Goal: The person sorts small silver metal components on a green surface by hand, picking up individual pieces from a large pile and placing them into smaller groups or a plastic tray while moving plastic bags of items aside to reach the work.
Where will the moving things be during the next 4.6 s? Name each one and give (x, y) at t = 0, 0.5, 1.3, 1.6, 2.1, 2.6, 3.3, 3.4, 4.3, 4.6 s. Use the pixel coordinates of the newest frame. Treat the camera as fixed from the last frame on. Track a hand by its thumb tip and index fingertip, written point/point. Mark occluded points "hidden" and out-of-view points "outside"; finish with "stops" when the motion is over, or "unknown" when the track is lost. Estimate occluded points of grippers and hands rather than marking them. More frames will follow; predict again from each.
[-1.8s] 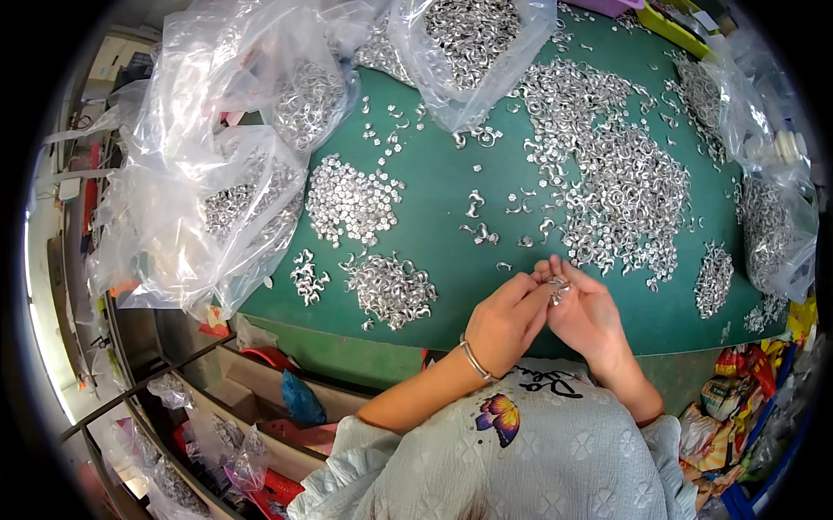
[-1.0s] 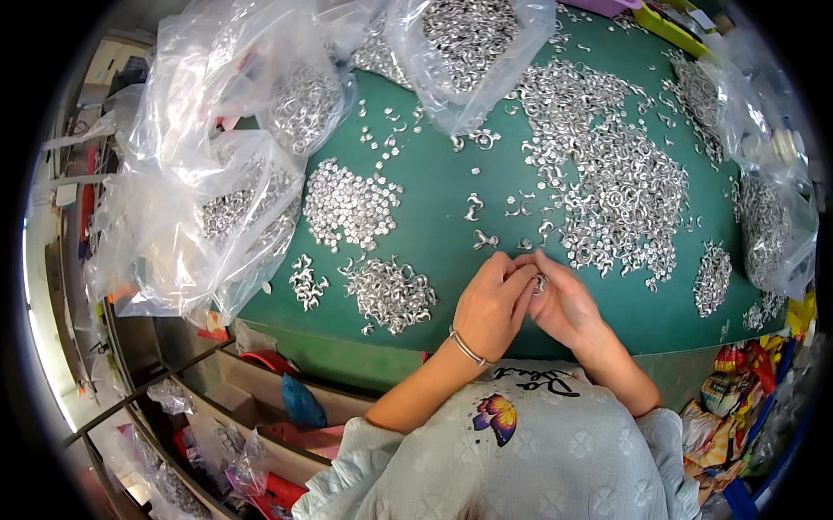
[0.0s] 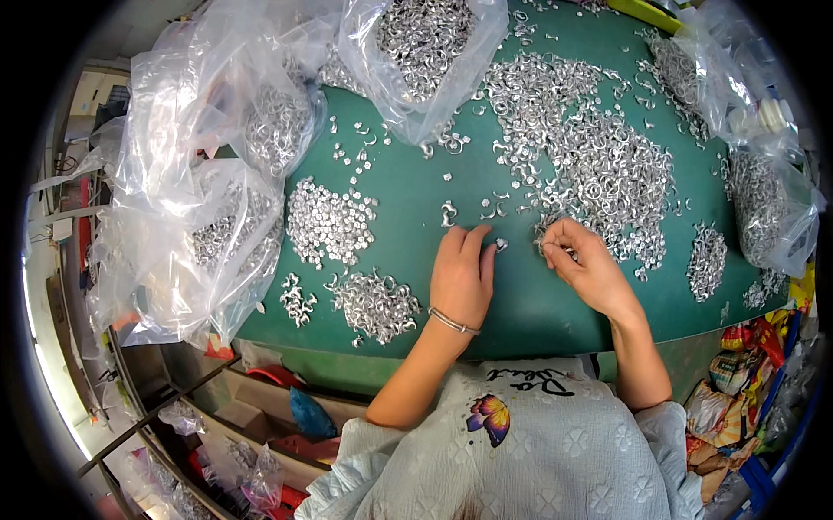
handful of small silver metal pieces: (568, 252) (584, 259) (608, 269) (582, 252) (583, 251) (578, 244) (571, 236) (574, 242) (607, 261) (604, 260)
bunch of small silver metal pieces: hidden hidden hidden hidden hidden hidden hidden hidden (497, 237) (480, 229)
left hand: (489, 247)/(486, 227) (487, 255)/(488, 238) (520, 269)/(526, 246) (510, 272)/(514, 253) (517, 257)/(521, 242) (515, 239)/(517, 231) (520, 244)/(518, 238) (525, 246)/(525, 238) (498, 212)/(507, 223) (487, 210)/(499, 208)
right hand: (546, 243)/(543, 247) (622, 217)/(607, 241) (586, 252)/(586, 244) (562, 244)/(567, 242) (565, 241)/(562, 230) (540, 233)/(548, 219) (557, 230)/(563, 223) (553, 228)/(548, 231) (605, 223)/(585, 226) (577, 231)/(560, 238)

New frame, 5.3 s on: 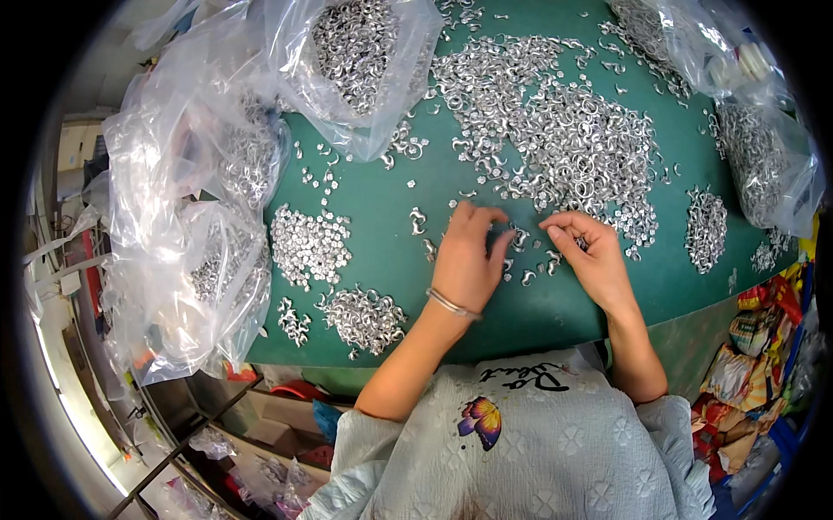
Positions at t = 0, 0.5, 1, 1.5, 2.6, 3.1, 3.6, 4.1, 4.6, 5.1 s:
handful of small silver metal pieces: (581, 242) (570, 244) (561, 267) hidden (604, 267) (543, 296) (542, 274) (541, 251) (539, 227) (523, 271)
bunch of small silver metal pieces: (465, 238) (476, 241) (487, 270) (503, 346) hidden hidden hidden hidden hidden (458, 282)
left hand: (504, 239)/(503, 226) (496, 231)/(491, 224) (514, 263)/(511, 259) (520, 328)/(540, 323) (487, 244)/(488, 256) (517, 292)/(525, 280) (448, 278)/(439, 266) (436, 277)/(431, 267) (468, 228)/(460, 220) (452, 243)/(478, 247)
right hand: (549, 233)/(544, 229) (537, 236)/(533, 228) (525, 259)/(529, 258) (516, 342)/(519, 337) (602, 232)/(582, 238) (541, 250)/(524, 275) (506, 284)/(502, 258) (496, 274)/(489, 252) (503, 219)/(500, 217) (483, 266)/(479, 252)

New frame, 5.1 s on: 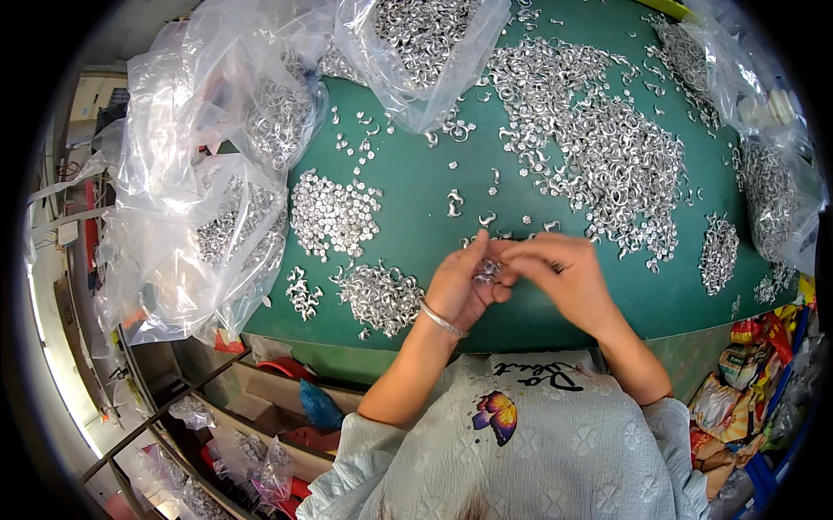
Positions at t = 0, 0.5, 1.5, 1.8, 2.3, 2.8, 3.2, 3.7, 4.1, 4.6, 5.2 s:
handful of small silver metal pieces: (556, 266) hidden hidden hidden hidden hidden (643, 272) (630, 279) (652, 273) hidden hidden
bunch of small silver metal pieces: (487, 270) (474, 281) hidden hidden hidden hidden hidden (537, 247) (540, 251) (544, 257) hidden
left hand: (486, 231)/(510, 238) (473, 244)/(500, 245) (529, 274)/(530, 259) (515, 276)/(519, 259) (600, 216)/(601, 179) (538, 245)/(543, 227) (566, 230)/(573, 218) (564, 241)/(563, 231) (581, 246)/(571, 230) (553, 226)/(560, 228) (554, 217)/(553, 206)
right hand: (517, 256)/(514, 243) (521, 249)/(521, 239) (594, 287)/(601, 266) (612, 265)/(625, 243) (603, 260)/(617, 231) (617, 253)/(625, 232) (629, 258)/(635, 247) (602, 270)/(611, 252) (636, 253)/(640, 243) (594, 231)/(599, 210) (568, 218)/(576, 199)

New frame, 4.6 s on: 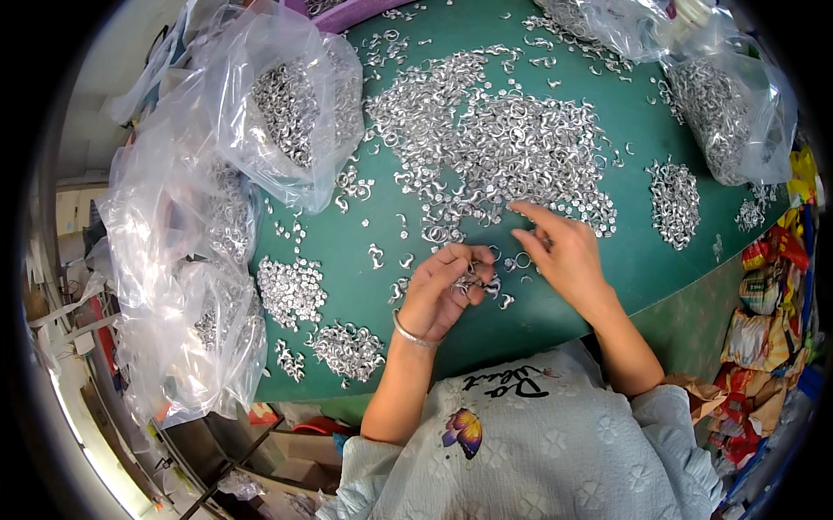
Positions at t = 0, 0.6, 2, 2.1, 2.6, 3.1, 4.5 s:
left hand: (465, 249)/(476, 247) (477, 234)/(472, 225) (446, 221)/(442, 209) (444, 208)/(439, 199) (447, 238)/(442, 228) (432, 234)/(425, 220) (406, 239)/(401, 229)
right hand: (519, 235)/(518, 212) (492, 230)/(495, 209) (486, 200)/(479, 185) (482, 208)/(474, 190) (466, 221)/(459, 209) (473, 208)/(469, 196) (465, 226)/(465, 215)

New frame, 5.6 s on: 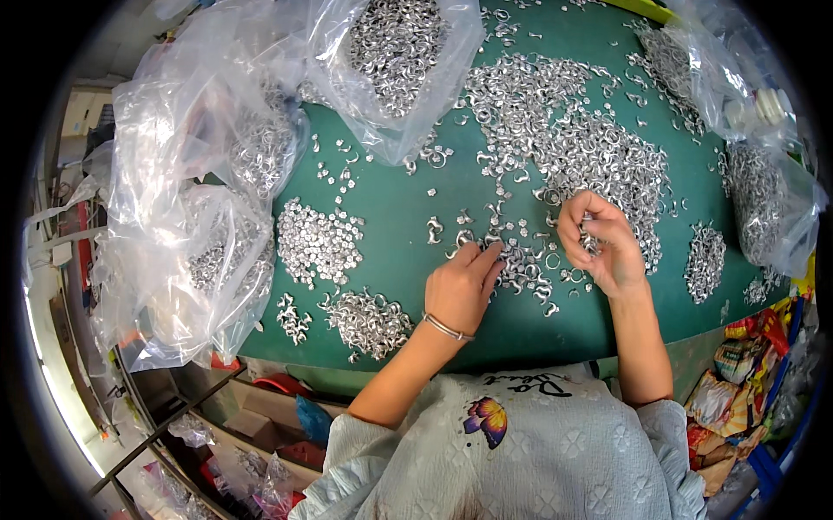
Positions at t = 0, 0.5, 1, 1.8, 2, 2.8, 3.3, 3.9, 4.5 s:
handful of small silver metal pieces: (590, 242) hidden hidden (589, 281) (596, 280) (581, 287) (587, 267) (568, 230) (548, 194)
bunch of small silver metal pieces: hidden hidden hidden hidden (509, 255) (485, 287) hidden hidden hidden
left hand: (497, 264)/(498, 248) (500, 275)/(501, 262) (473, 280)/(475, 271) (531, 252)/(525, 245) (530, 257)/(523, 251) (517, 282)/(524, 269) (484, 225)/(497, 220) (482, 208)/(476, 193) (480, 180)/(477, 163)
right hand: (576, 219)/(573, 223) (531, 243)/(529, 234) (562, 259)/(563, 250) (568, 273)/(572, 262) (572, 271)/(575, 261) (551, 280)/(543, 278) (557, 258)/(548, 258) (520, 205)/(515, 194) (519, 186)/(524, 181)

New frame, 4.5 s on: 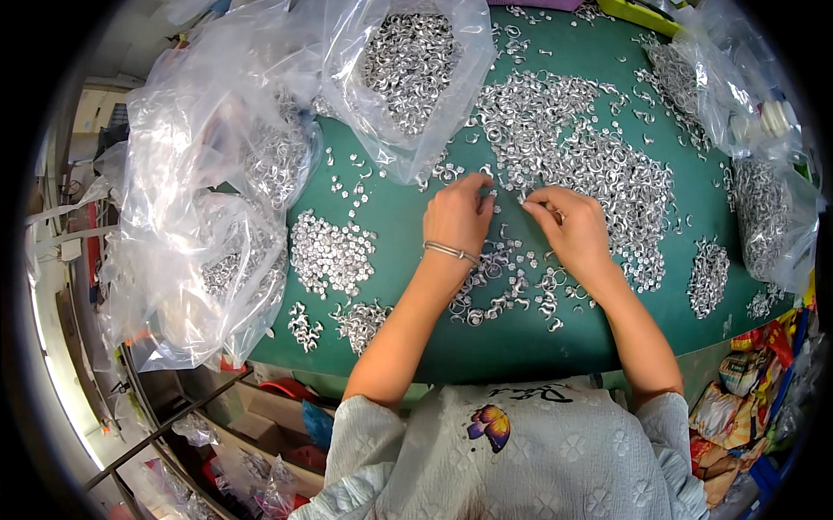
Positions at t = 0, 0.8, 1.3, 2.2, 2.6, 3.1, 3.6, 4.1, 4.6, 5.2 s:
handful of small silver metal pieces: (554, 213) (584, 246) hidden hidden hidden hidden hidden (574, 312) hidden hidden
bunch of small silver metal pieces: hidden (474, 200) hidden hidden hidden hidden hidden (515, 317) hidden hidden
left hand: (488, 198)/(486, 181) (494, 198)/(488, 191) (532, 209)/(539, 194) (507, 263)/(525, 241) (495, 272)/(511, 245) (496, 313)/(522, 283) (507, 288)/(511, 280) (525, 278)/(544, 302) (523, 234)/(529, 217) (502, 274)/(508, 264)
right hand: (527, 205)/(531, 200) (570, 222)/(567, 232) (612, 233)/(614, 231) (562, 305)/(558, 279) (599, 289)/(599, 259) (587, 289)/(583, 263) (551, 273)/(554, 262) (543, 306)/(541, 293) (571, 273)/(554, 237) (606, 272)/(598, 238)

